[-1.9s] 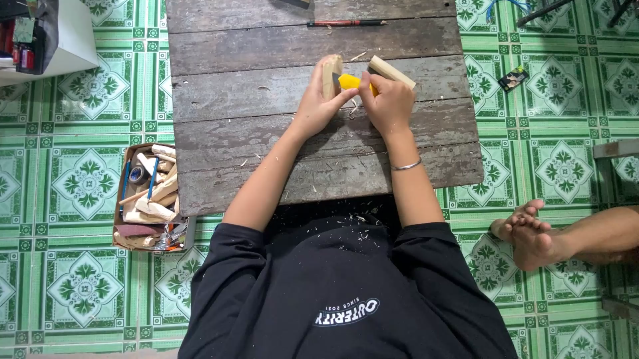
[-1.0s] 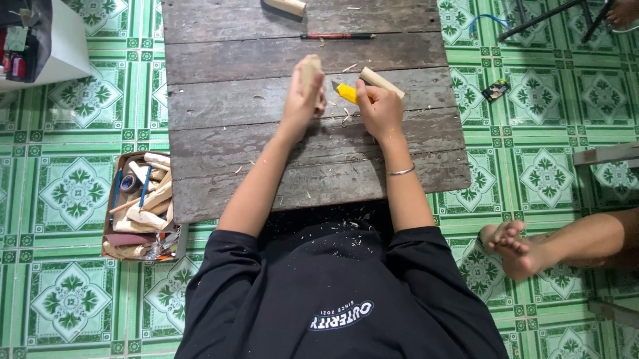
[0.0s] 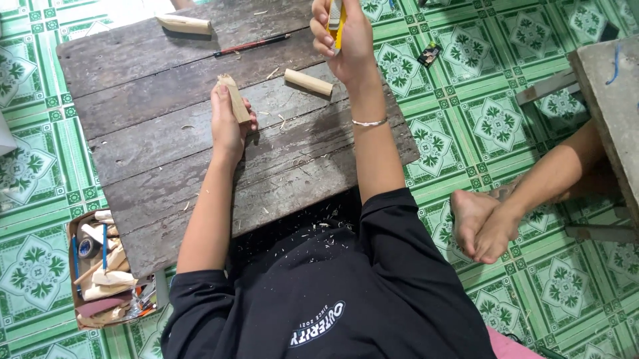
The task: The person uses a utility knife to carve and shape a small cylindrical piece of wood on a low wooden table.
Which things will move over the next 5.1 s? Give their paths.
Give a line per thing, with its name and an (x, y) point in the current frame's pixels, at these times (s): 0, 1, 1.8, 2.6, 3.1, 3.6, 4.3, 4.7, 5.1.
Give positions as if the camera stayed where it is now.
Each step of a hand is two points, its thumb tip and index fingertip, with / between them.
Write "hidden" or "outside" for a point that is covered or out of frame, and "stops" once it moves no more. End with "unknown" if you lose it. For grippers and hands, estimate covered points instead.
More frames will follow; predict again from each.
partly carved wooden piece: (234, 99) (241, 98) (241, 99) (235, 95) (246, 103) (239, 100) (247, 103) stops
yellow utility knife: (337, 22) (274, 115) (263, 107) (260, 89) (268, 111) (267, 102) (271, 105) (272, 113) (273, 104)
left hand: (219, 88)/(230, 81) (265, 111)/(239, 75) (266, 115)/(243, 78) (263, 100)/(235, 75) (275, 122)/(247, 80) (271, 114)/(234, 72) (275, 117)/(246, 79) (276, 123)/(243, 76) (279, 117)/(249, 78)
right hand: outside/(324, 16) (272, 103)/(285, 117) (272, 96)/(282, 112) (268, 92)/(278, 102) (270, 104)/(288, 114) (274, 93)/(285, 110) (277, 94)/(285, 110) (277, 101)/(286, 112) (280, 92)/(288, 111)

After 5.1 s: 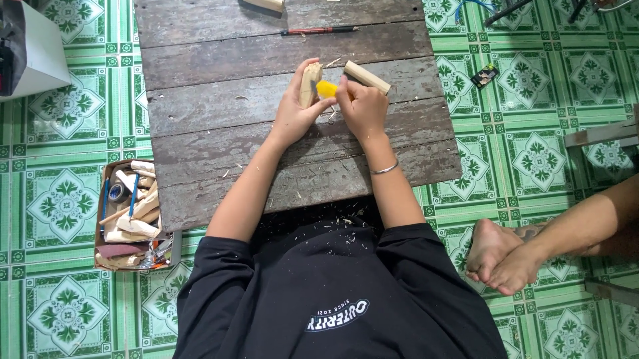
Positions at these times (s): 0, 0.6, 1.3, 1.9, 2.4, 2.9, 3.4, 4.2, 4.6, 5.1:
right hand: (343, 80)/(344, 101) (341, 85)/(344, 103) (347, 75)/(342, 93) (346, 79)/(348, 99) (348, 78)/(348, 98) (349, 76)/(347, 95) (357, 73)/(355, 99) (350, 82)/(351, 100) stops

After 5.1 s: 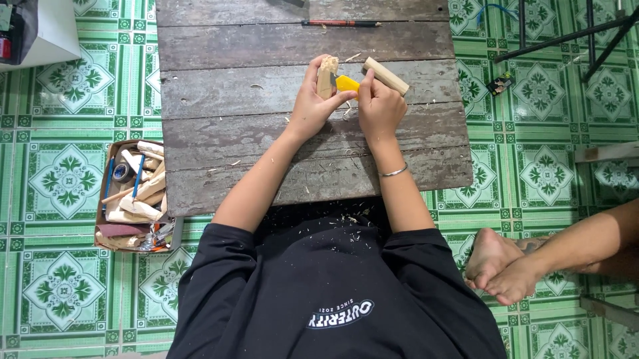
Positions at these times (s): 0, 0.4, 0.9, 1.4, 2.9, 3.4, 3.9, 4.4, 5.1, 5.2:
right hand: (370, 75)/(366, 96) (369, 74)/(363, 95) (367, 77)/(366, 97) (362, 74)/(362, 97) (361, 79)/(362, 106) (362, 79)/(362, 104) (356, 80)/(360, 107) (358, 79)/(361, 108) stops

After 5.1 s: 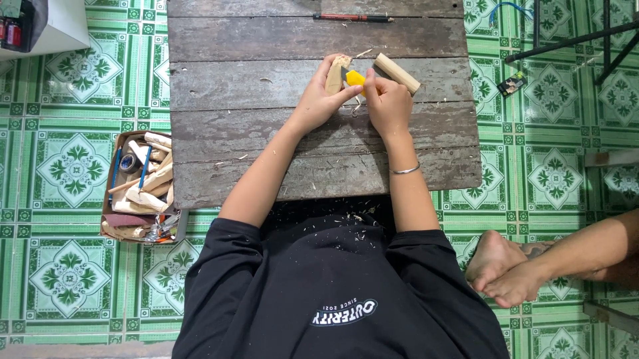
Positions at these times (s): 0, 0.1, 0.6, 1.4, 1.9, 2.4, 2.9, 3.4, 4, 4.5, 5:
yellow utility knife: (359, 82) (360, 81) (359, 80) (360, 78) (354, 83) (348, 87) (346, 80) (351, 74) (349, 82) (352, 85) (354, 80)
left hand: (358, 90)/(348, 59) (358, 89)/(347, 58) (358, 88)/(346, 57) (359, 86)/(346, 55) (353, 89)/(344, 63) (353, 94)/(339, 48) (351, 91)/(336, 56) (351, 95)/(334, 49) (348, 91)/(337, 51) (349, 95)/(338, 48) (354, 90)/(342, 55)
right hand: (370, 72)/(369, 102) (370, 72)/(370, 102) (369, 71)/(367, 101) (370, 69)/(368, 102) (362, 74)/(362, 101) (357, 76)/(364, 106) (356, 68)/(358, 100) (358, 69)/(364, 94) (357, 75)/(360, 99) (364, 73)/(362, 98) (370, 71)/(367, 94)

